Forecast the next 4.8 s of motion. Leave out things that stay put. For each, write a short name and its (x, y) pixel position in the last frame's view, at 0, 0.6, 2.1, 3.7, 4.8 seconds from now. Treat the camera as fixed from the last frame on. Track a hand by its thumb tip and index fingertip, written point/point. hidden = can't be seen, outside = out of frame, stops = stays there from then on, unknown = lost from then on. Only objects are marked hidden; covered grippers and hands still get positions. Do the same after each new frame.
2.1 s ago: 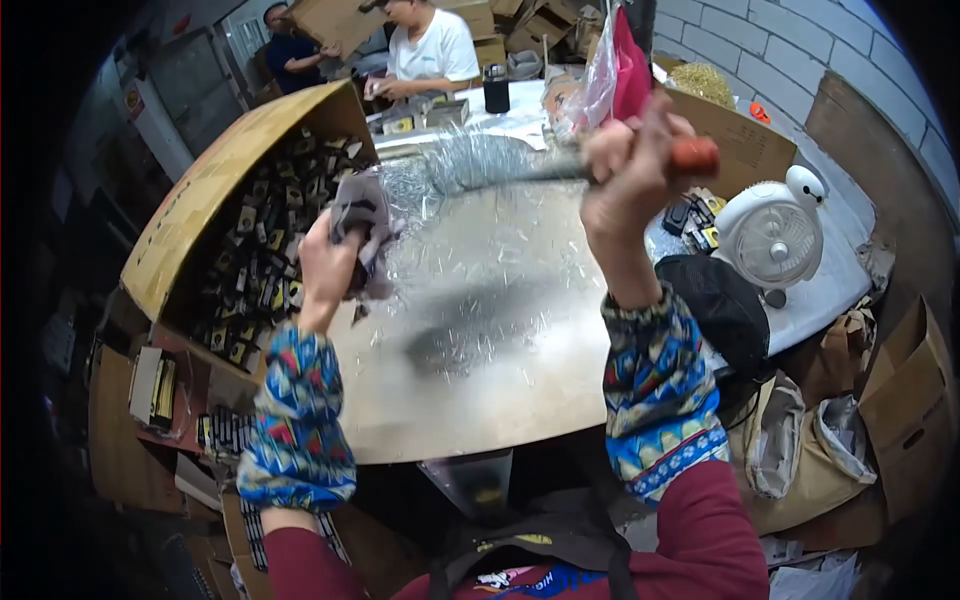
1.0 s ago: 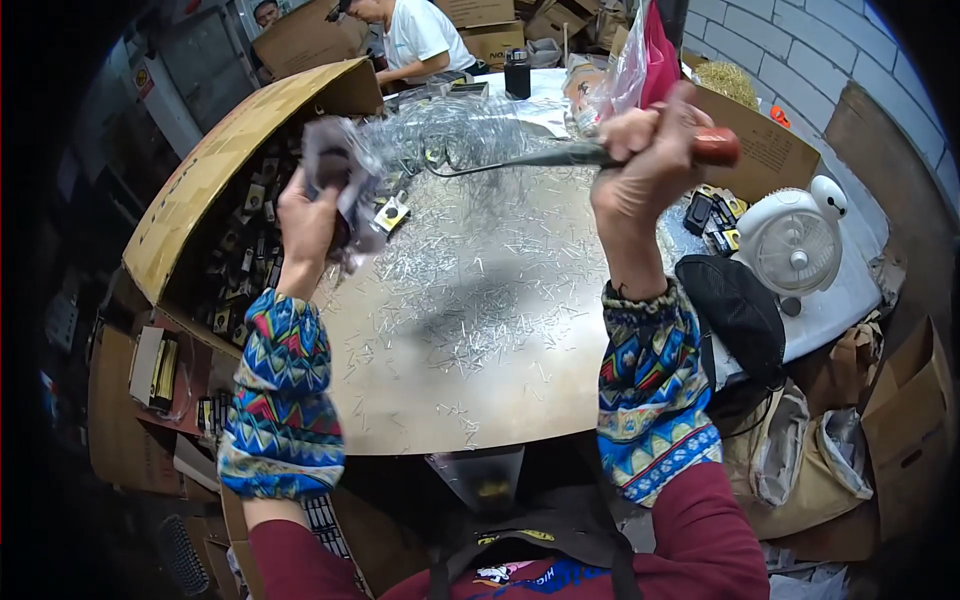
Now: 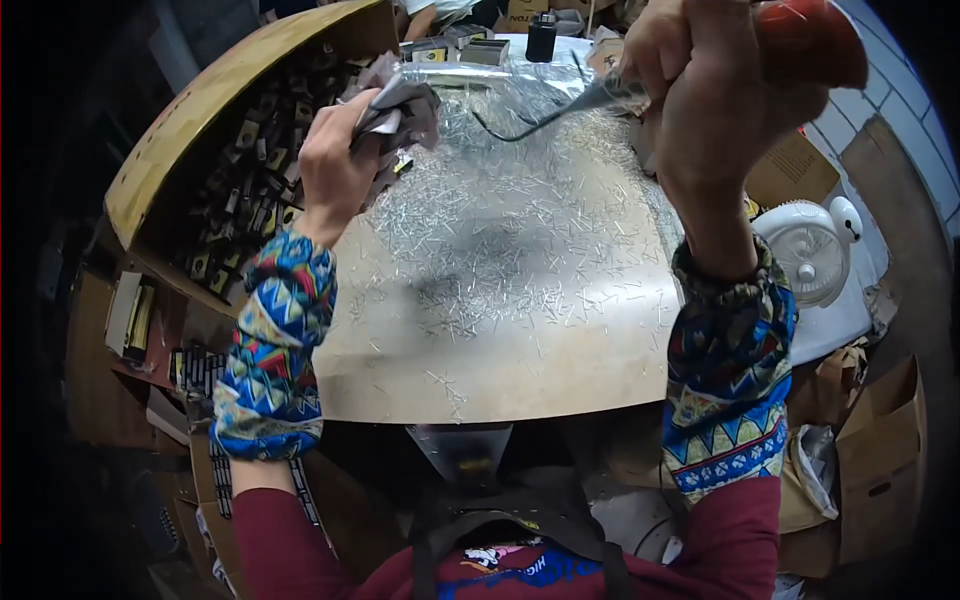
metal hand rake with orange handle tip: (603, 94) (622, 93) (613, 202) (613, 243) (613, 243)
crumpled pale purple rag: (398, 108) (443, 103) (531, 150) stops
left hand: (368, 130)/(375, 92) (421, 119)/(419, 87) (309, 184)/(293, 173) (296, 329)/(288, 311) (463, 498)/(467, 490)
right hand: outside (736, 5)/(731, 46) (672, 284)/(677, 262) (599, 289)/(583, 292) (487, 491)/(480, 499)

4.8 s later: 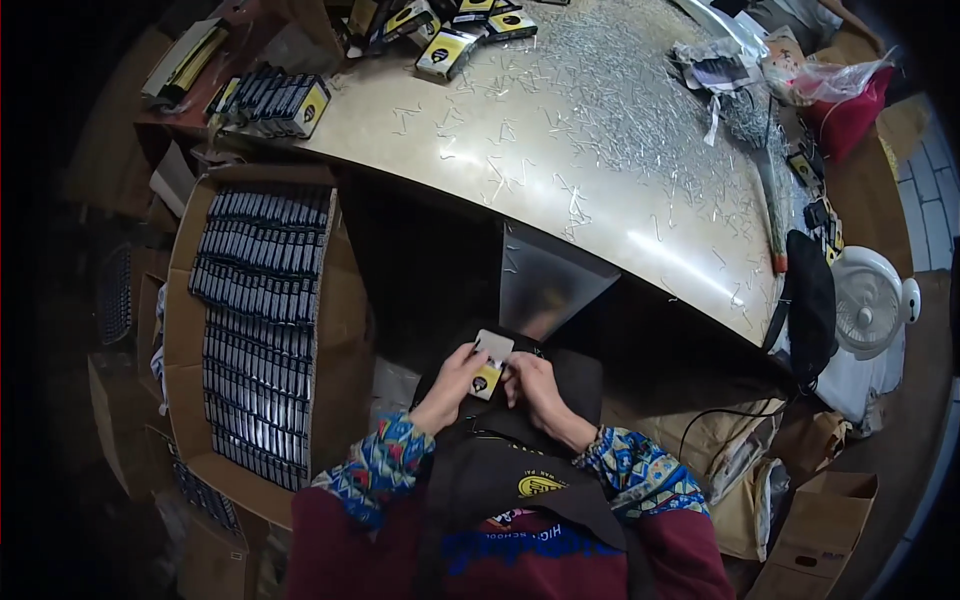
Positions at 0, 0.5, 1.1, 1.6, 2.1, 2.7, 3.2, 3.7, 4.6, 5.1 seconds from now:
small black and yellow box: (486, 367) (486, 356) (500, 355) (502, 367) (510, 357) (515, 337) (524, 311) stops
left hand: (483, 353)/(488, 347) (480, 329)/(495, 317) (504, 333)/(511, 324) (510, 340)/(514, 331) (533, 365)/(511, 326) (522, 354)/(504, 293) (529, 337)/(513, 283) (536, 318)/(510, 260) (531, 314)/(515, 270) (530, 306)/(518, 277)
right hand: (514, 355)/(500, 361) (585, 231)/(584, 218) (603, 154)/(611, 133) (531, 203)/(548, 171) (566, 311)/(546, 296) (541, 320)/(539, 308) (556, 281)/(559, 278) (540, 316)/(547, 285) (538, 295)/(541, 282) (535, 309)/(542, 294)

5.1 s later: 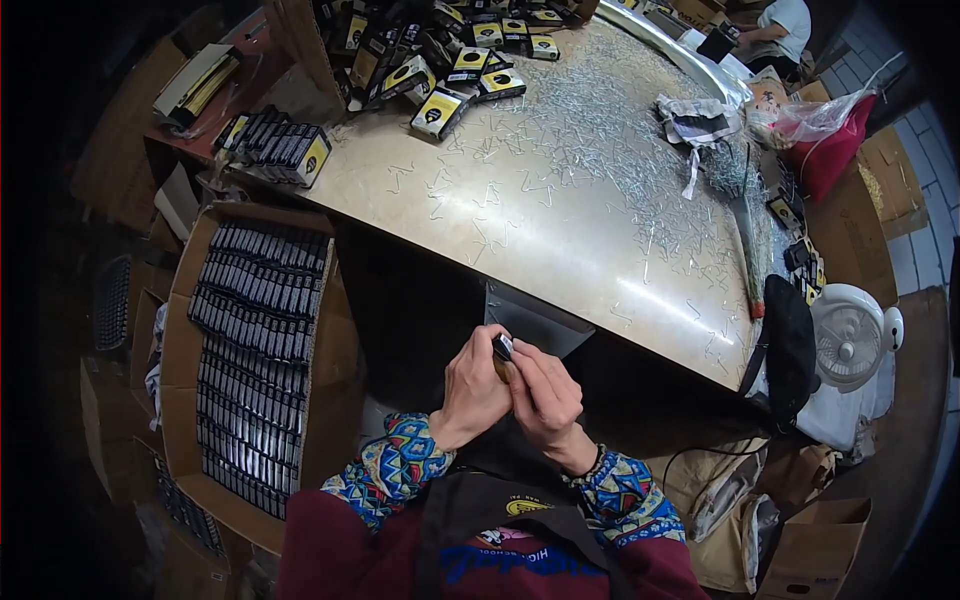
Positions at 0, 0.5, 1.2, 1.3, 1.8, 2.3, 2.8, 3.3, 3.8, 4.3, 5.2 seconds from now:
small black and yellow box: (502, 357) (515, 336) (331, 149) stops
small black and yellow box: (438, 112) (438, 112) (440, 107) (443, 107) (448, 186) (467, 393) (487, 402) (480, 410) (529, 354) stops
left hand: (511, 358)/(499, 330) (529, 356)/(509, 306) (440, 129)/(422, 105) (446, 129)/(426, 105) (457, 190)/(447, 161) (469, 375)/(470, 364) (498, 399)/(490, 380) (485, 421)/(478, 383) (511, 404)/(495, 331) (525, 376)/(509, 321) (522, 373)/(508, 318)
right hand: (514, 361)/(520, 348) (527, 351)/(528, 328) (582, 192)/(589, 175) (579, 197)/(586, 179) (647, 241)/(654, 220) (550, 250)/(562, 219) (552, 355)/(536, 329) (496, 417)/(483, 389) (572, 336)/(571, 328) (540, 349)/(537, 330) (553, 347)/(559, 331)

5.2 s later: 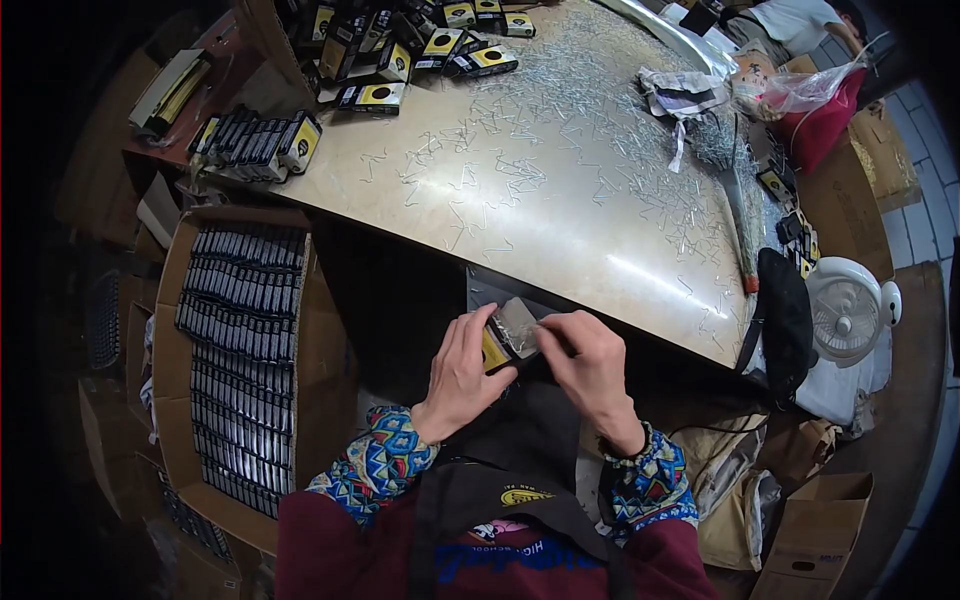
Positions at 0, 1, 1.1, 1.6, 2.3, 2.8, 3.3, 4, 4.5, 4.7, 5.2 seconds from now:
small black and yellow box: (506, 339) (509, 344) (506, 341) (491, 339) (495, 339) (389, 234) (311, 151) stops
small black and yellow box: (370, 97) (370, 97) (370, 97) (370, 97) (370, 97) (356, 96) (477, 145) (441, 378) (483, 395) (488, 389) (461, 391)
left hand: (509, 360)/(491, 304) (517, 361)/(501, 304) (512, 362)/(497, 305) (510, 357)/(484, 307) (507, 350)/(487, 301) (379, 116)/(393, 90) (479, 159)/(469, 103) (443, 360)/(444, 349) (489, 390)/(482, 368) (498, 404)/(471, 363) (477, 407)/(455, 363)
right hand: (539, 333)/(544, 315) (519, 325)/(524, 312) (523, 320)/(526, 308) (509, 348)/(507, 325) (511, 335)/(510, 322) (461, 176)/(463, 144) (593, 210)/(597, 185) (517, 236)/(530, 202) (540, 342)/(523, 314) (519, 360)/(504, 336) (497, 387)/(492, 368)

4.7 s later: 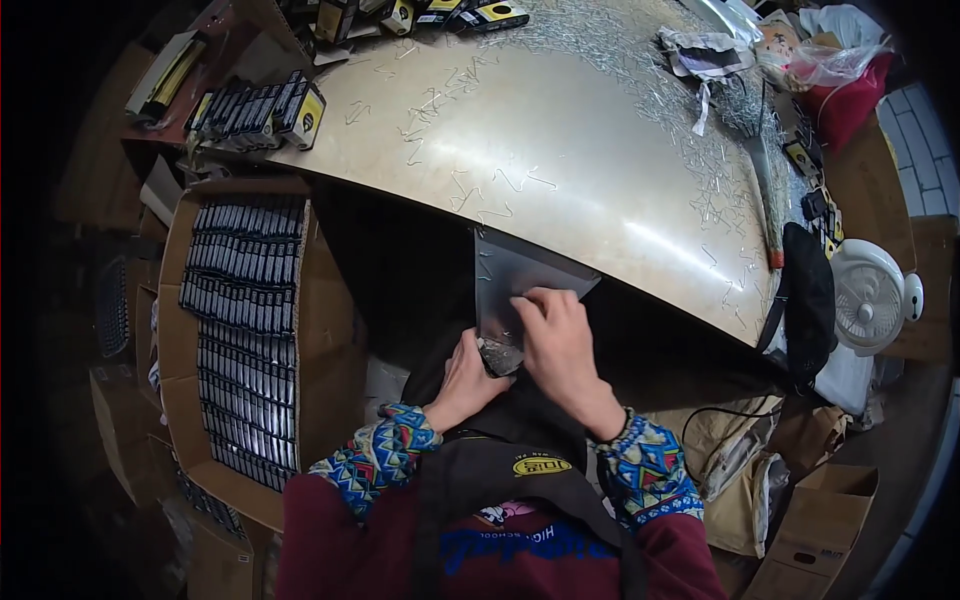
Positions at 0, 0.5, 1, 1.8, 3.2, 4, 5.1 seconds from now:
small black and yellow box: (499, 357) (470, 360) (504, 303) (505, 286) (509, 267) (513, 284) hidden
left hand: (509, 373)/(482, 330) (487, 376)/(464, 330) (522, 330)/(489, 269) (529, 314)/(490, 250) (535, 298)/(492, 238) (525, 291)/(500, 251) (353, 33)/outside
right hand: (531, 328)/(516, 303) (508, 357)/(503, 337) (553, 291)/(550, 276) (557, 290)/(557, 280) (581, 263)/(578, 246) (524, 282)/(526, 262) (618, 101)/(623, 84)

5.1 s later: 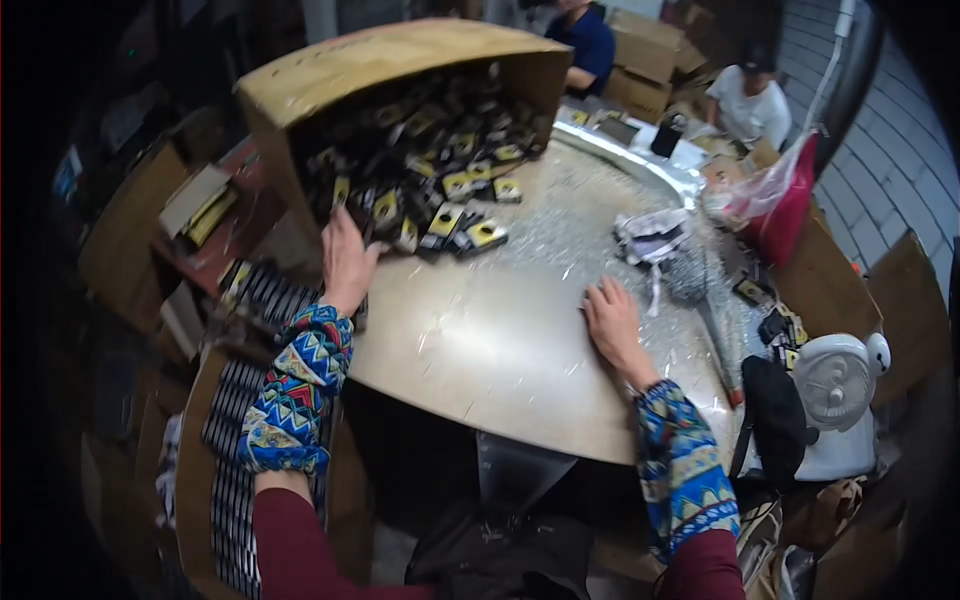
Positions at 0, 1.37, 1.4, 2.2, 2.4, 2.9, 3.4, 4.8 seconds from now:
small black and yellow box: hidden (488, 526) (490, 528) (492, 515) (496, 511) (482, 521) (479, 295) (489, 528)
left hand: (374, 244)/(341, 203) (485, 511)/(487, 501) (489, 512)/(491, 502) (509, 522)/(481, 496) (514, 524)/(490, 499) (493, 536)/(482, 496) (494, 313)/(515, 293) (492, 519)/(491, 507)
right hand: (588, 304)/(591, 286) (538, 395)/(554, 367) (531, 405)/(549, 376) (515, 512)/(507, 491) (508, 515)/(500, 498) (490, 525)/(494, 513) (594, 326)/(596, 320) (496, 408)/(495, 377)

